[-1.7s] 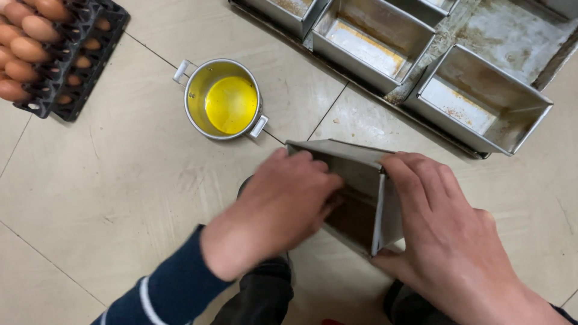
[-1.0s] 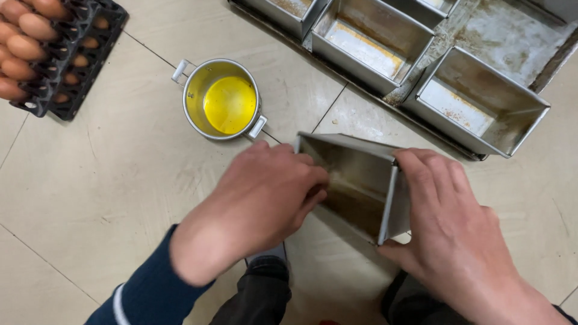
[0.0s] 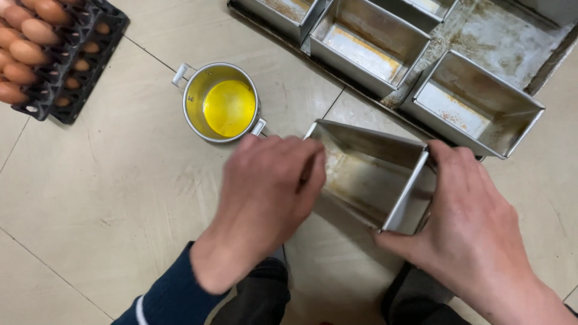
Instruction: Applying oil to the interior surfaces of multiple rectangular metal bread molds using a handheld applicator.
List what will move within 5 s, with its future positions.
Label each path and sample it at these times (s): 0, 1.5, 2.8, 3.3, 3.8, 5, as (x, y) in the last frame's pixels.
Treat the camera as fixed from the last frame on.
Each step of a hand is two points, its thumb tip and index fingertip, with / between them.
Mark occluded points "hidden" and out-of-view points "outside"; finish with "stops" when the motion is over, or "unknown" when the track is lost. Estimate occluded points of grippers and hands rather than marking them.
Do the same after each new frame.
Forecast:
rectangular metal bread mold: (366, 176) (450, 91) (472, 89) (432, 93) (460, 93) (401, 122)
small oil brush: (306, 173) (484, 155) (505, 187) (488, 180) (491, 214) (177, 66)
left hand: (322, 155)/(317, 166) (467, 217)/(481, 182) (501, 249)/(511, 265) (525, 257)/(524, 226) (487, 275)/(504, 258) (157, 76)/(165, 71)
right hand: (378, 241)/(433, 142) (555, 171)/(543, 169) (440, 142)/(484, 138) (457, 150)/(539, 142) (454, 163)/(548, 153) (393, 188)/(473, 147)

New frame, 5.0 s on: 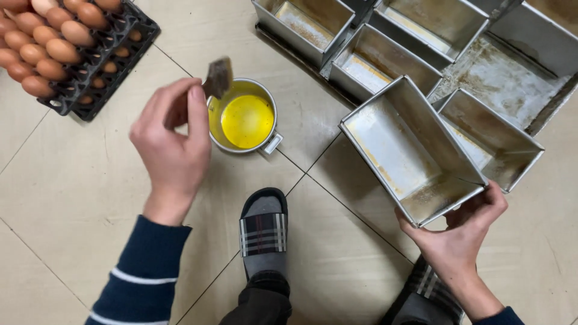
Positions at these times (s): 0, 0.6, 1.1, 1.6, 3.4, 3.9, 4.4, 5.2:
rectangular metal bread mold: (412, 152) (405, 153) (412, 147) (413, 140) (417, 146) (421, 145) (392, 162) (372, 175)
small oil brush: (213, 81) (412, 187) (440, 197) (414, 197) (474, 220) (430, 225) (235, 119) (240, 131)
left hand: (195, 89)/(202, 85) (390, 206)/(404, 193) (451, 255)/(448, 262) (445, 186)/(436, 195) (473, 254)/(465, 246) (434, 275)/(434, 281) (230, 112)/(230, 109) (240, 136)/(239, 126)
right hand: (400, 213)/(480, 182) (394, 214)/(483, 179) (471, 208)/(516, 210) (416, 210)/(507, 202) (465, 212)/(523, 200) (411, 215)/(508, 182) (397, 226)/(471, 178) (383, 228)/(442, 175)

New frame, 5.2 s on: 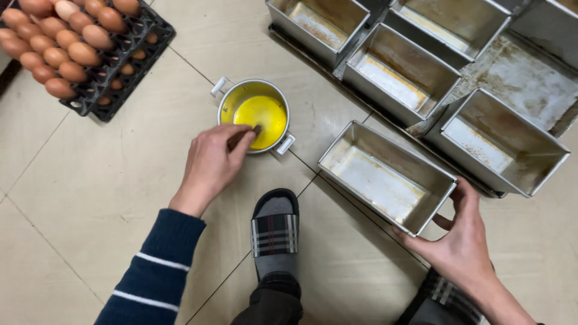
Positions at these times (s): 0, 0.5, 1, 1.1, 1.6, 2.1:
rectangular metal bread mold: (386, 178) (377, 189) (376, 187) (380, 188) (373, 186) (378, 184)
small oil brush: (253, 133) (389, 212) (407, 236) (413, 250) (408, 226) (396, 208)
left hand: (253, 138)/(252, 128) (382, 241)/(394, 230) (394, 284)/(395, 276) (391, 292)/(389, 289) (395, 267)/(395, 259) (376, 244)/(393, 234)
right hand: (397, 232)/(459, 178) (395, 248)/(438, 179) (400, 249)/(449, 190) (406, 241)/(449, 187) (398, 252)/(454, 196) (394, 248)/(458, 194)

